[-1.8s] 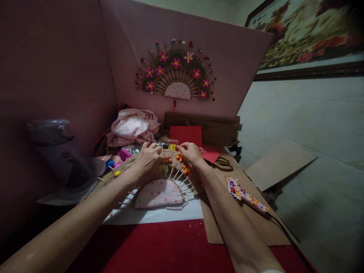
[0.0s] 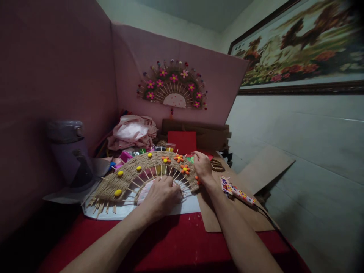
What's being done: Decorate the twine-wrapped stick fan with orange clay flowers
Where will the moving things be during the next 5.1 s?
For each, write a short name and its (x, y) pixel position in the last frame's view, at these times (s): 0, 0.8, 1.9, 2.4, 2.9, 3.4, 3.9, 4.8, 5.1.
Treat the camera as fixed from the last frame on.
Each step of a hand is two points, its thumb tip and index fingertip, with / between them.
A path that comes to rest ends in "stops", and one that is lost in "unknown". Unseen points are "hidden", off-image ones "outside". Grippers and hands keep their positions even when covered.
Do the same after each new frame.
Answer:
twine-wrapped stick fan: (149, 175) (150, 172) (170, 167) stops
orange clay lump: hidden hidden (157, 167) (161, 171) (163, 173) (162, 171) (161, 172) (162, 175) (161, 175)
left hand: (177, 194)/(178, 192) (160, 200)/(167, 183) (164, 169)/(163, 163) (168, 175)/(169, 166) (168, 173)/(165, 171) (165, 173)/(161, 168) (166, 174)/(162, 170) stops
right hand: (195, 155)/(191, 152) (193, 156)/(190, 155) (189, 153)/(186, 155) (161, 176)/(162, 174) (163, 175)/(163, 176) (162, 175)/(162, 172) (163, 174)/(161, 173) (164, 175)/(162, 175) (164, 176)/(163, 177)

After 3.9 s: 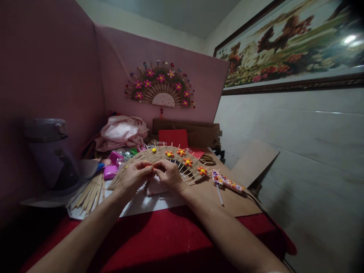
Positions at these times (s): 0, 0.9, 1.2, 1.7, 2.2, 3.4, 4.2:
orange clay lump: (151, 168) (152, 170) (151, 170) (146, 172) (144, 176) (143, 178) hidden
left hand: (156, 168)/(152, 166) (155, 168)/(152, 165) (155, 170)/(152, 167) (154, 162)/(149, 168) (156, 164)/(149, 173) (155, 165)/(149, 174) (155, 166)/(154, 169)
right hand: (154, 170)/(152, 169) (154, 170)/(152, 171) (154, 171)/(153, 173) (158, 163)/(157, 163) (154, 167)/(155, 166) stops

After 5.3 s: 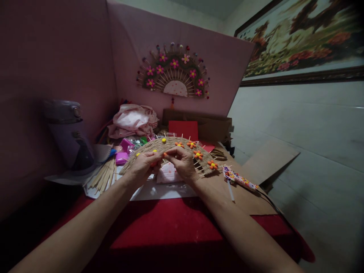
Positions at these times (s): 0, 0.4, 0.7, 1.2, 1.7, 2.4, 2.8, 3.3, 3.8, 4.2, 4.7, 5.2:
left hand: (165, 153)/(163, 159) (165, 154)/(162, 159) (165, 153)/(162, 158) (166, 153)/(160, 161) (157, 156)/(158, 151) (155, 153)/(157, 152) (164, 153)/(158, 160) (165, 153)/(162, 160) (165, 151)/(163, 160) (164, 151)/(163, 160) (166, 155)/(161, 161) (166, 154)/(161, 160)

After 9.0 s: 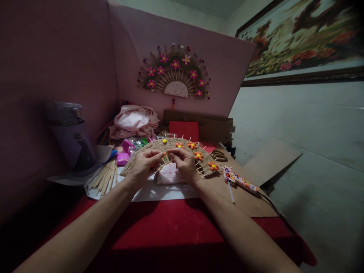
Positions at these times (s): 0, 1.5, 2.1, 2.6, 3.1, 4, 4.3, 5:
small orange clay petal: (164, 153) (177, 143) stops
left hand: (165, 154)/(163, 157) (175, 146)/(175, 147) (175, 146)/(174, 147) (175, 146)/(173, 149) (173, 151)/(173, 150) (173, 153)/(175, 146) (172, 153)/(175, 145) (172, 152)/(173, 150)
right hand: (169, 154)/(167, 152) (187, 134)/(189, 143) (186, 135)/(188, 144) stops

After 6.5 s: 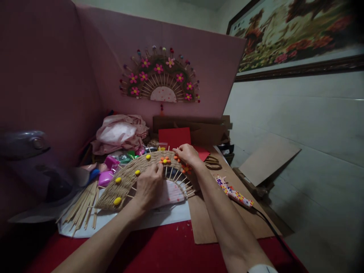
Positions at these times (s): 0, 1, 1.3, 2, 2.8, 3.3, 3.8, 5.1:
left hand: (160, 172)/(161, 166) (163, 170)/(159, 165) (166, 172)/(160, 165) (158, 168)/(159, 161) (158, 169)/(159, 163) (160, 170)/(160, 164) (161, 173)/(160, 167) (160, 162)/(159, 162)

